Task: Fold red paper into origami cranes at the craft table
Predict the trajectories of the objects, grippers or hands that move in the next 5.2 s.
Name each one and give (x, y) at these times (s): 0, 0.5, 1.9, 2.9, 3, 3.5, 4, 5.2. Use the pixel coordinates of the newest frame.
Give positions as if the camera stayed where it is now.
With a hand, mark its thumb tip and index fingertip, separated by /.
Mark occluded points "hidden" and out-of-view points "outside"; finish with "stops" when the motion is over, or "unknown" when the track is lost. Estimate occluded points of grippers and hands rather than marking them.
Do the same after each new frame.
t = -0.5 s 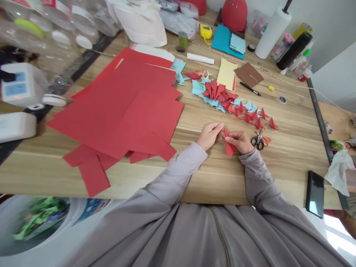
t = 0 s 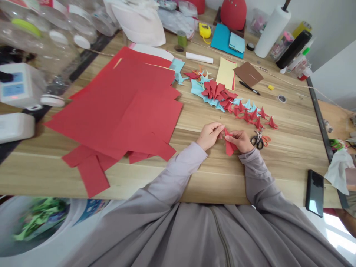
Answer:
folded red origami paper: (229, 145) (230, 144) (229, 131) (233, 129) stops
left hand: (228, 125)/(225, 134) (231, 130)/(222, 135) (228, 134)/(226, 130) (230, 135)/(229, 133) (230, 135)/(228, 133) (228, 133)/(217, 128) (231, 134)/(219, 131) (233, 135)/(220, 132)
right hand: (224, 137)/(225, 142) (227, 134)/(223, 140) (229, 132)/(228, 130) (229, 134)/(231, 132) (229, 134)/(230, 132) (236, 131)/(233, 126) (225, 135)/(235, 122) (235, 126)/(233, 122)

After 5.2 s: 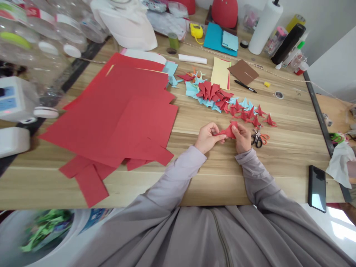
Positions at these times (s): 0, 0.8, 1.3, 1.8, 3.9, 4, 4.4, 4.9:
folded red origami paper: (229, 131) (232, 129) (232, 130) (233, 129) (234, 127) (234, 127) (234, 127) (241, 124)
left hand: (230, 136)/(217, 133) (228, 135)/(220, 128) (228, 135)/(218, 129) (227, 135)/(224, 127) (227, 132)/(224, 136) (227, 132)/(224, 136) (226, 135)/(226, 138) (218, 129)/(219, 123)
right hand: (232, 126)/(230, 122) (225, 132)/(230, 124) stops

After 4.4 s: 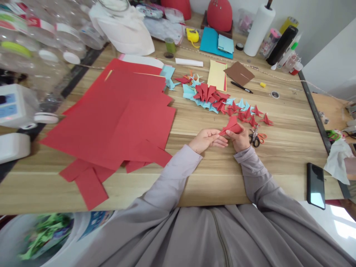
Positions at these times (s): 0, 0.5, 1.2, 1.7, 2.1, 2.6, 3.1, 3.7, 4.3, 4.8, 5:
folded red origami paper: (231, 127) (238, 124) (218, 127) (211, 125) (215, 128) (216, 128) (217, 130) (216, 130) (215, 128) (216, 132) (216, 133)
left hand: (224, 135)/(224, 138) (215, 129)/(216, 123) (229, 141)/(225, 127) (218, 126)/(217, 129) (222, 130)/(220, 132) (222, 131)/(222, 129) (221, 130)/(220, 129) (220, 131)/(219, 130) (221, 130)/(220, 129) (221, 133)/(220, 132) (221, 133)/(222, 131)
right hand: (225, 131)/(230, 127) (231, 126)/(235, 125) (220, 137)/(219, 123) (228, 132)/(227, 127) (221, 132)/(222, 131) (222, 132)/(222, 130) (222, 132)/(222, 129) (220, 131)/(221, 131) (219, 132)/(220, 130) (221, 134)/(223, 134) (224, 133)/(225, 133)

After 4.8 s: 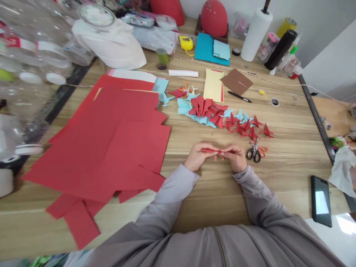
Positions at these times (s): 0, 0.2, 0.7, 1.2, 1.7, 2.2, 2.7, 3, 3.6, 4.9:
left hand: (220, 154)/(219, 151) (219, 153)/(221, 150) (222, 158)/(222, 154) (223, 160)/(222, 155) (224, 159)/(220, 159) (223, 159)/(223, 156) (223, 160)/(221, 159) (223, 159)/(220, 159) (221, 156)/(219, 159) (224, 153)/(224, 151)
right hand: (220, 154)/(222, 152) (223, 153)/(224, 153) (223, 156)/(220, 160) (221, 155)/(219, 153) (220, 158)/(221, 154) (221, 157)/(221, 155) (220, 159)/(220, 155) (221, 159)/(220, 155) (221, 158)/(219, 154) (222, 152)/(223, 154)

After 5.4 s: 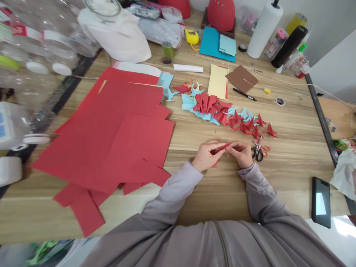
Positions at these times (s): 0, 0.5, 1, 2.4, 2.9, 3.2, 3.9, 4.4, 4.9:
folded red origami paper: (221, 149) (219, 153) (216, 160) (215, 161) (215, 161) (221, 152) (217, 159) (213, 160) (214, 161)
left hand: (226, 150)/(229, 146) (227, 151)/(227, 148) (227, 154)/(226, 152) (227, 152)/(225, 154) (227, 152)/(225, 154) (223, 153)/(224, 155) (218, 162)/(218, 164) (216, 161)/(217, 164) (219, 162)/(221, 162)
right hand: (226, 149)/(227, 149) (229, 146)/(228, 149) (227, 150)/(227, 148) (226, 151)/(226, 149) (229, 148)/(226, 148) (222, 156)/(221, 150) (221, 160)/(217, 159) (221, 160)/(218, 160) (219, 162)/(218, 161)

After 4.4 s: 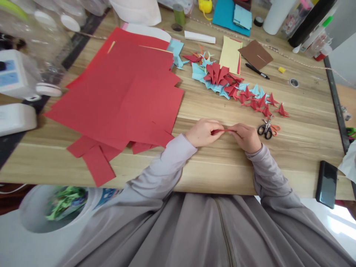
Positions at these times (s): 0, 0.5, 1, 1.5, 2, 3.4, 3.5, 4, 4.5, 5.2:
folded red origami paper: (221, 131) (223, 130) (223, 132) (222, 133) (221, 130) (221, 132) (221, 132) (222, 131) (219, 136) (214, 144)

